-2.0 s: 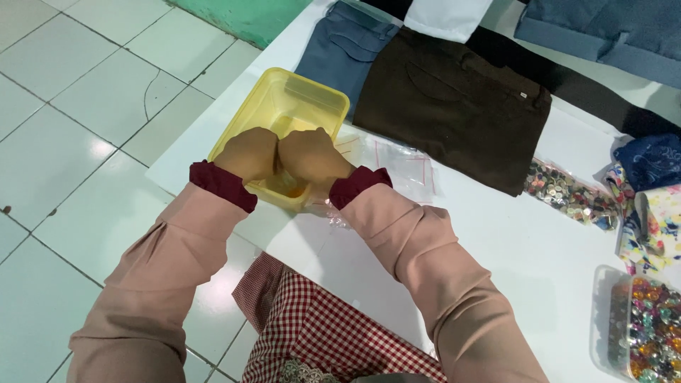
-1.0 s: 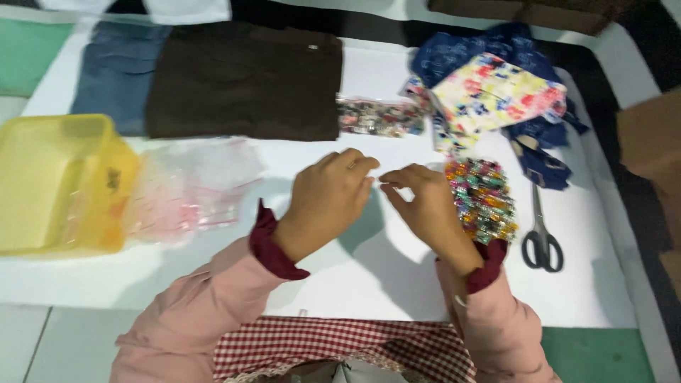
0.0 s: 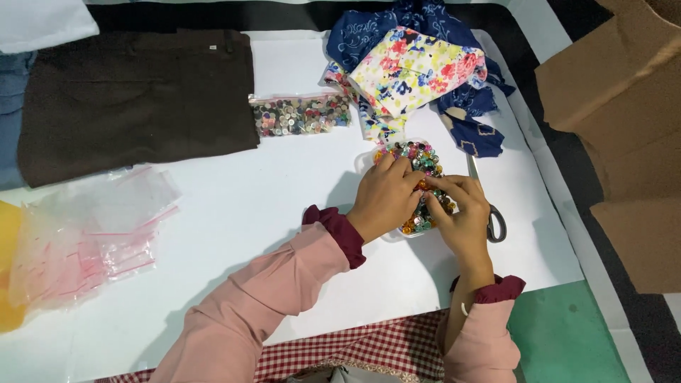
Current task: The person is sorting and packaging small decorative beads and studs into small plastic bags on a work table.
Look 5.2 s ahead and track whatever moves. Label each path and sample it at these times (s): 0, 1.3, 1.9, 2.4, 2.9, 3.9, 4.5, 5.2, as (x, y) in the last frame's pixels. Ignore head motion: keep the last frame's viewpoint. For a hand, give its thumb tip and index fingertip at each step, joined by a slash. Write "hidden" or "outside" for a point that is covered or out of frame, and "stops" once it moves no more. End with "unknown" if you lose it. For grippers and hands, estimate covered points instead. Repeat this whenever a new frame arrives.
orange bead: hidden (388, 170) (289, 191) (283, 171) stops
orange bead: hidden (463, 179) (312, 196) (291, 167) stops
left hand: (418, 191)/(420, 178) (384, 182)/(388, 172) (286, 197)/(291, 189) (275, 174)/(282, 170) (279, 175)/(282, 173) (388, 219)/(389, 208) (403, 213)/(402, 204) (354, 204)/(357, 198)
right hand: (428, 192)/(429, 180) (463, 184)/(468, 183) (314, 197)/(311, 193) (297, 169)/(294, 166) (296, 171)/(293, 166) (415, 204)/(411, 197) (414, 208)/(410, 197) (385, 194)/(383, 189)

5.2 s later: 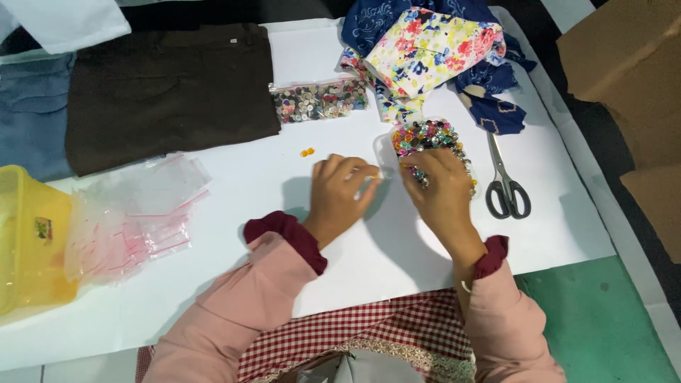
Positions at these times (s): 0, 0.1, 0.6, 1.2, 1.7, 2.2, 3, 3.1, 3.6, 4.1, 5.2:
orange bead: (380, 177) (347, 172) (306, 161) stops
orange bead: (403, 166) (374, 166) (314, 159) stops
orange bead: hidden hidden hidden hidden hidden hidden hidden hidden (381, 156) (301, 172) (303, 170)
left hand: (375, 180)/(377, 173) (346, 175)/(350, 168) (304, 165)/(302, 161) (305, 164)/(303, 158) (309, 161)/(312, 152) (386, 161)/(390, 150) (410, 146)/(411, 137) (410, 145)/(411, 137) (380, 164)/(382, 154) (301, 176)/(300, 170) (319, 177)/(322, 168)
right hand: (405, 169)/(403, 162) (377, 169)/(372, 163) (321, 163)/(318, 156) (321, 160)/(314, 152) (327, 167)/(319, 160) (435, 147)/(428, 137) (432, 156)/(433, 150) (433, 156)/(433, 150) (431, 148)/(430, 146) (332, 172)/(328, 169) (345, 173)/(339, 167)

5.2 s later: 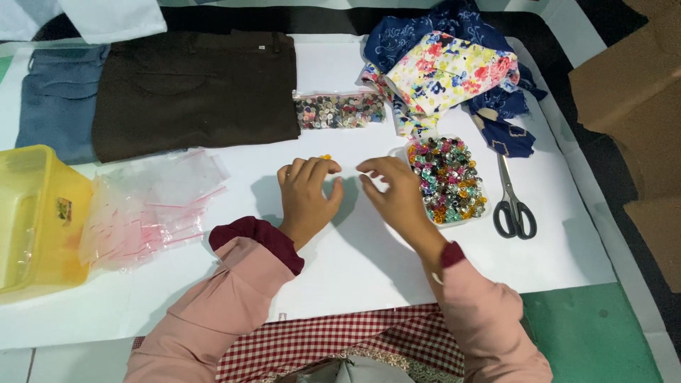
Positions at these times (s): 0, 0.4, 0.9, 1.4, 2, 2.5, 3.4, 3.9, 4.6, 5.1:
orange bead: hidden hidden hidden hidden (483, 198) (485, 197) (333, 175) (332, 173) stops
left hand: (336, 179)/(340, 171) (396, 202)/(401, 195) (448, 207)/(453, 199) (463, 200)/(460, 189) (469, 206)/(467, 193) (470, 200)/(467, 191) (315, 183)/(310, 181) (318, 182)/(313, 160) (179, 189)/(156, 156) (181, 191)/(158, 157)
right hand: (362, 178)/(357, 171) (479, 191)/(478, 182) (479, 211)/(477, 202) (474, 213)/(473, 202) (486, 208)/(484, 194) (483, 203)/(486, 193) (337, 182)/(335, 178) (337, 179)/(336, 172) (202, 190)/(191, 179) (196, 183)/(189, 180)

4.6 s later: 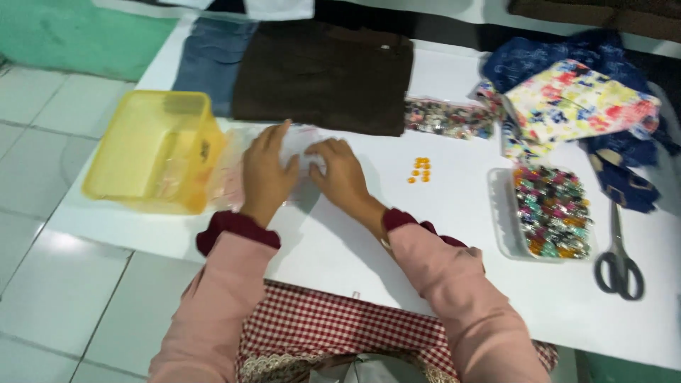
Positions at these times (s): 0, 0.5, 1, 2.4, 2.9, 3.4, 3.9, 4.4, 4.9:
small clear zip bag: hidden (298, 146) (337, 108) (407, 149) stops
orange bead: (419, 161) (419, 161) (419, 161) (419, 161) (419, 161) (419, 161) (419, 161) (420, 146) (422, 127)
orange bead: (426, 161) (426, 161) (426, 161) (426, 161) (426, 161) (426, 161) (426, 161) (426, 146) (426, 127)
left hand: (296, 157)/(289, 123) (290, 160)/(283, 125) (323, 168)/(332, 145) (408, 149)/(406, 149) (387, 157)/(394, 157) (420, 168)/(414, 134) (413, 155)/(404, 126) (417, 156)/(408, 126) (419, 158)/(406, 124)
right hand: (314, 163)/(308, 151) (305, 156)/(300, 152) (359, 112)/(354, 109) (421, 144)/(417, 131) (409, 154)/(406, 149) (411, 155)/(407, 145) (429, 148)/(422, 143) (427, 159)/(418, 155) (420, 135)/(424, 121)

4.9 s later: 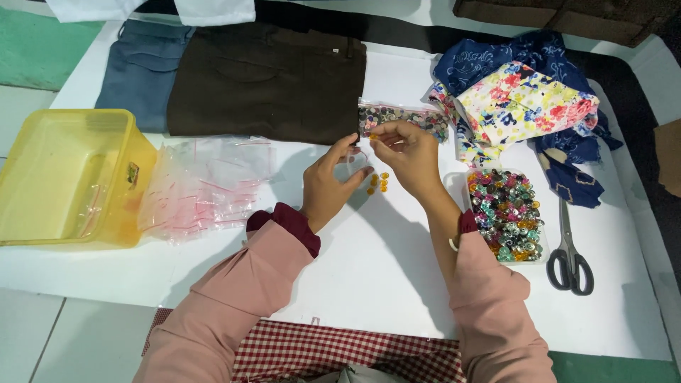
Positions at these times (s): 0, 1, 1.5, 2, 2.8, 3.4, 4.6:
orange bead: (375, 177) (375, 177) (368, 163) (360, 146) hidden hidden hidden
orange bead: (384, 176) hidden hidden (364, 146) hidden hidden hidden
orange bead: (384, 182) (384, 182) (384, 182) (384, 182) (386, 169) (387, 161) hidden
orange bead: (383, 188) (383, 188) (383, 188) (383, 188) (386, 174) (387, 165) hidden
right hand: (372, 145)/(374, 131) (389, 176)/(381, 168) (381, 177)/(376, 172) (358, 151)/(361, 139) (387, 188)/(380, 178) (394, 167)/(389, 159) (370, 194)/(370, 182)

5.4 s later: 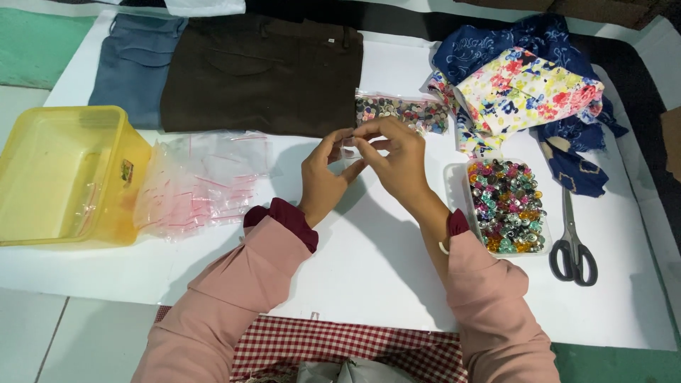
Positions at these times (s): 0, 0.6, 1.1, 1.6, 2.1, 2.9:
small clear zip bag: (347, 152) (346, 154) (354, 160) (314, 186) (130, 202) hidden
left hand: (368, 159)/(350, 132) (363, 163)/(351, 132) (371, 166)/(362, 155) (324, 185)/(317, 169) (93, 194)/(86, 192) (53, 222)/(52, 220)
right hand: (357, 139)/(355, 131) (352, 162)/(352, 156) (362, 145)/(357, 127) (323, 177)/(316, 157) (156, 203)/(160, 199) (112, 203)/(114, 210)

